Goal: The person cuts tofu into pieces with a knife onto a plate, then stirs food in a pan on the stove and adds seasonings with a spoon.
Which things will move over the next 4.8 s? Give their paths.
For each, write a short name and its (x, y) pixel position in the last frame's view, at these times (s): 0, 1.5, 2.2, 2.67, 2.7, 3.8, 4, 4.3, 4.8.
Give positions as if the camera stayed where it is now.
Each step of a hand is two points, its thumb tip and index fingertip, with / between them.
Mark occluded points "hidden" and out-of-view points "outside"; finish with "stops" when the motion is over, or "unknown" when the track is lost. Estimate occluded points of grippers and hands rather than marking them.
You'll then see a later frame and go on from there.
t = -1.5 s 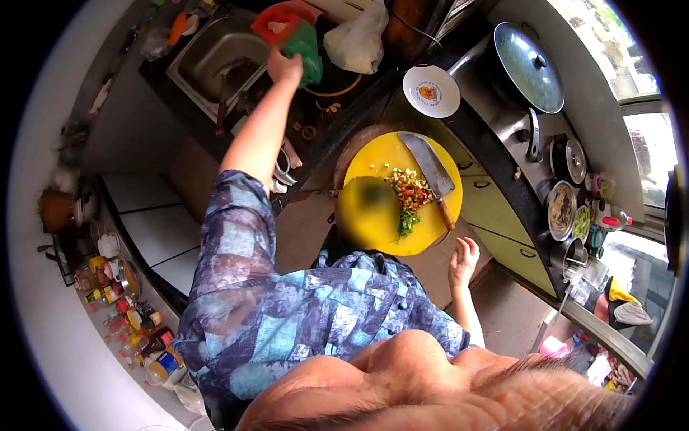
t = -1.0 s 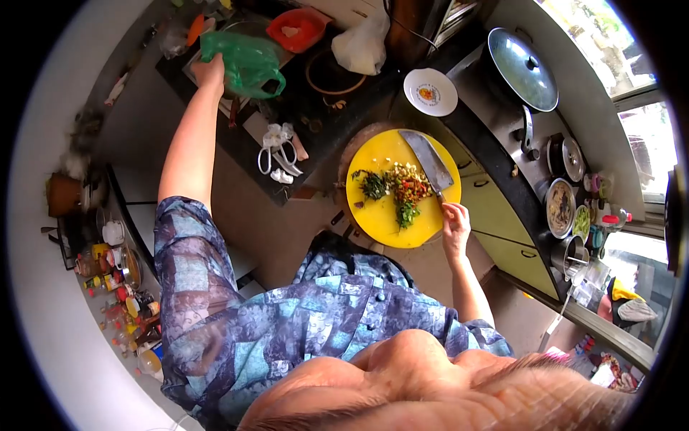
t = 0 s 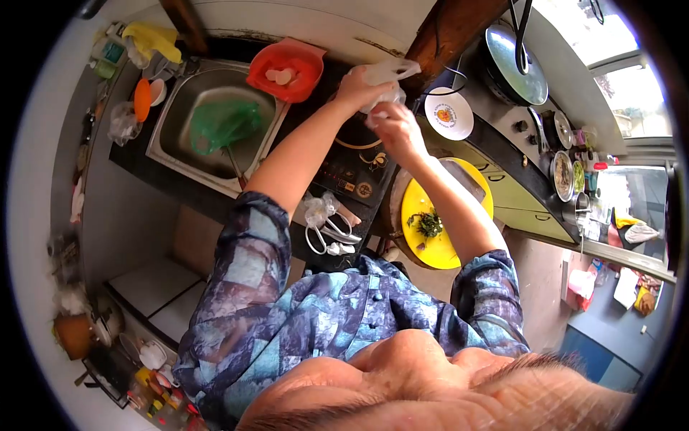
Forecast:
white plastic bag: (384, 86) (367, 109) (372, 115) (370, 117) (370, 116) (362, 113) stops
left hand: (386, 87)/(369, 70) (344, 126)/(355, 117) (347, 138)/(354, 115) (338, 139)/(349, 127) (338, 141)/(348, 131) (347, 158)/(352, 148) (351, 168)/(355, 159) (356, 154)/(356, 142) (342, 106)/(372, 114)
right hand: (378, 128)/(373, 123) (381, 135)/(378, 130) (401, 139)/(396, 120) (403, 149)/(391, 128) (403, 149)/(391, 127) (380, 151)/(366, 137) (381, 150)/(362, 130) (381, 140)/(374, 113) (371, 154)/(363, 121)

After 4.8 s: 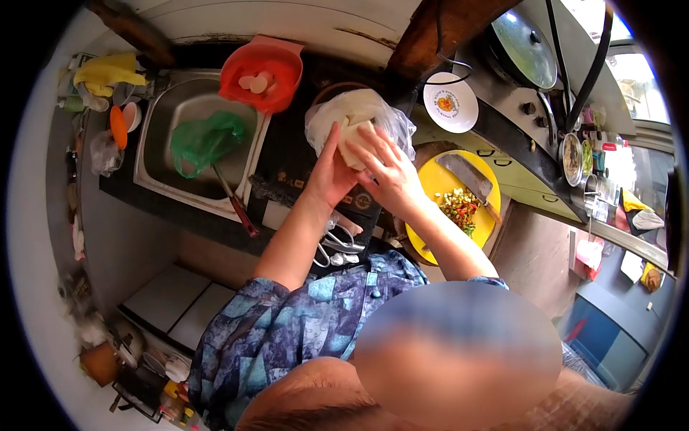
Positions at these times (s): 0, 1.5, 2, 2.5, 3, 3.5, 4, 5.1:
white plate with printed design: (450, 102) (404, 174) (360, 202) (328, 178) (316, 168) stops
cleaver with wooden handle: (468, 177) (468, 177) (468, 177) (468, 177) (468, 177) (476, 174) (382, 196) (310, 176)
tofu block: (356, 145) (284, 172) (259, 219) (290, 227) (296, 222) (309, 232) (316, 198) (299, 176)
left hand: (328, 123)/(364, 125) (294, 169)/(281, 147) (261, 213)/(256, 197) (287, 221)/(285, 205) (287, 214)/(291, 201) (284, 223)/(304, 207) (282, 185)/(322, 168) (283, 155)/(304, 154)
right hand: (366, 171)/(353, 141) (436, 193)/(440, 179) (389, 212)/(382, 209) (353, 190)/(356, 188) (459, 193)/(464, 184) (494, 204)/(500, 195) (395, 261)/(394, 258) (326, 233)/(327, 224)

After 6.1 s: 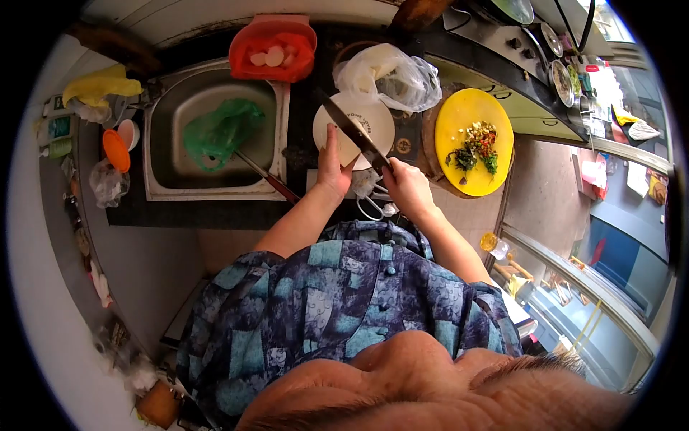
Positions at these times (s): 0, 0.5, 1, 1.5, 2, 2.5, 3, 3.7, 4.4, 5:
white plastic bag: (388, 78) (388, 78) (388, 78) (388, 78) (388, 78) (388, 78) (388, 78) (389, 68) (377, 61) (371, 55)
cleaver with wooden handle: (351, 129) (371, 113) (330, 136) (332, 134) (345, 125) (376, 105) (405, 112) (430, 121) (423, 121) (423, 119)
tofu block: (347, 145) (336, 148) (340, 142) (345, 143) (335, 154) (325, 161) (368, 151) (363, 144) stops
left hand: (328, 126)/(340, 126) (312, 128)/(336, 129) (310, 125)/(340, 124) (311, 126)/(347, 123) (326, 129)/(332, 131) (328, 138)/(326, 136) (367, 164)/(369, 141) (370, 80)/(361, 80) (352, 75)/(368, 57) (342, 64)/(364, 43)
right hand: (386, 169)/(391, 170) (397, 159)/(401, 157) (383, 185)/(383, 174) (379, 179)/(382, 175) (376, 160)/(381, 161) (401, 152)/(405, 153) (418, 165)/(419, 165) (432, 173)/(432, 174) (427, 173)/(426, 172) (427, 172)/(426, 170)

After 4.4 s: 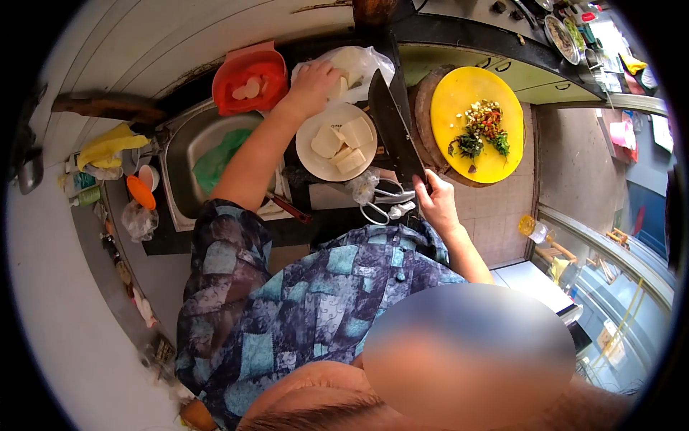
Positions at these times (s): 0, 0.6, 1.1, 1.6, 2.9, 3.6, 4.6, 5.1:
cleaver with wooden handle: (395, 129) (394, 128) (394, 128) (391, 129) (336, 105) (292, 153) (330, 140) (324, 142)
tofu block: (337, 85) (333, 81) (332, 75) (337, 77) (293, 92) (284, 163) (327, 173) (312, 178)
left hand: (328, 95)/(338, 73) (319, 85)/(333, 60) (303, 86)/(315, 73) (327, 90)/(348, 67) (247, 90)/(293, 68) (271, 159)/(294, 136) (324, 157)/(340, 152) (277, 153)/(327, 160)
right hand: (416, 179)/(417, 177) (415, 178)/(416, 175) (415, 178)/(417, 179) (414, 179)/(415, 175) (380, 166)/(380, 157) (339, 196)/(344, 191) (374, 162)/(382, 157) (377, 169)/(378, 163)

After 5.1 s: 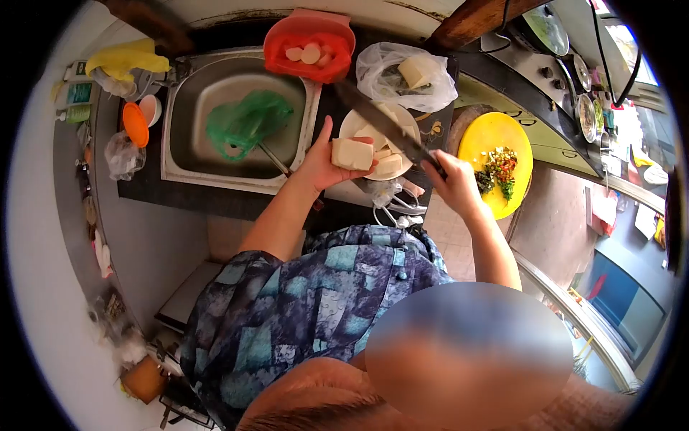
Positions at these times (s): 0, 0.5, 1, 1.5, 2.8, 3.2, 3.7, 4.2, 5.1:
white plastic bag: (406, 77) (406, 77) (406, 77) (406, 77) (406, 77) (406, 77) (393, 68) (404, 65) (410, 65)
cleaver with wooden handle: (383, 124) (357, 153) (355, 148) (414, 127) (414, 130) (427, 127) (442, 108) (456, 98) (462, 102)
tofu block: (352, 154) (361, 152) (350, 155) (351, 132) (367, 128) (370, 128) (370, 128) hidden hidden
left hand: (326, 118)/(371, 142) (329, 116)/(383, 140) (331, 127)/(357, 132) (353, 119)/(354, 121) (366, 114)/(365, 104) (345, 97)/(349, 88) (418, 84)/(422, 50) (427, 69)/(431, 47) (427, 72)/(437, 47)
right hand: (426, 166)/(428, 161) (415, 181)/(416, 175) (398, 186)/(401, 182) (426, 185)/(428, 182) (422, 187)/(424, 184) (431, 184)/(432, 183) (443, 158)/(443, 159) (456, 137)/(456, 141) (456, 131)/(454, 136)

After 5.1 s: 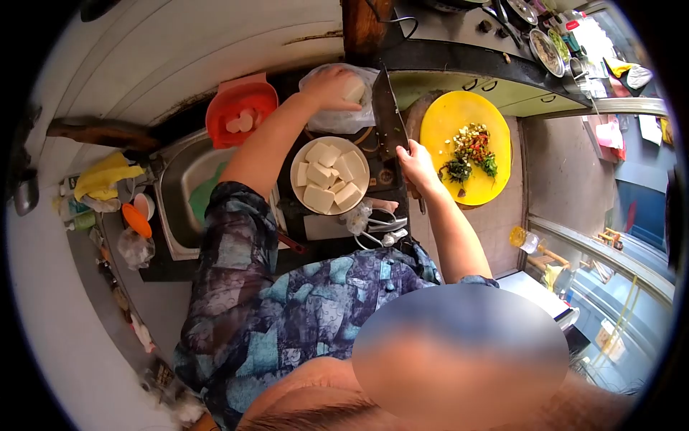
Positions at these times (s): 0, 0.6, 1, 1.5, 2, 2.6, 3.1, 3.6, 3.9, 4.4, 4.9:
cleaver with wooden handle: (394, 116) (388, 115) (388, 113) (376, 106) (380, 107) (305, 151) (323, 164) (319, 198) (325, 194) (351, 160) (354, 157)
tofu block: (351, 92) (349, 97) (345, 104) (342, 100) (312, 81) (305, 164) (310, 185) (320, 203) (323, 204) (326, 215) (319, 211)
left hand: (352, 103)/(353, 74) (331, 108)/(356, 86) (332, 109)/(347, 97) (331, 110)/(347, 86) (313, 76)/(311, 68) (267, 161)/(313, 135) (303, 173)/(319, 157) (330, 201)/(336, 184) (333, 204)/(340, 184) (328, 204)/(342, 193) (318, 206)/(335, 192)
right hand: (398, 147)/(399, 151) (398, 147)/(401, 149) (398, 149)/(400, 152) (389, 143)/(392, 144) (392, 146)/(395, 147) (349, 202)/(351, 191) (364, 213)/(363, 205) (381, 213)/(372, 202) (379, 209)/(376, 200) (380, 186)/(383, 186) (385, 181)/(387, 184)

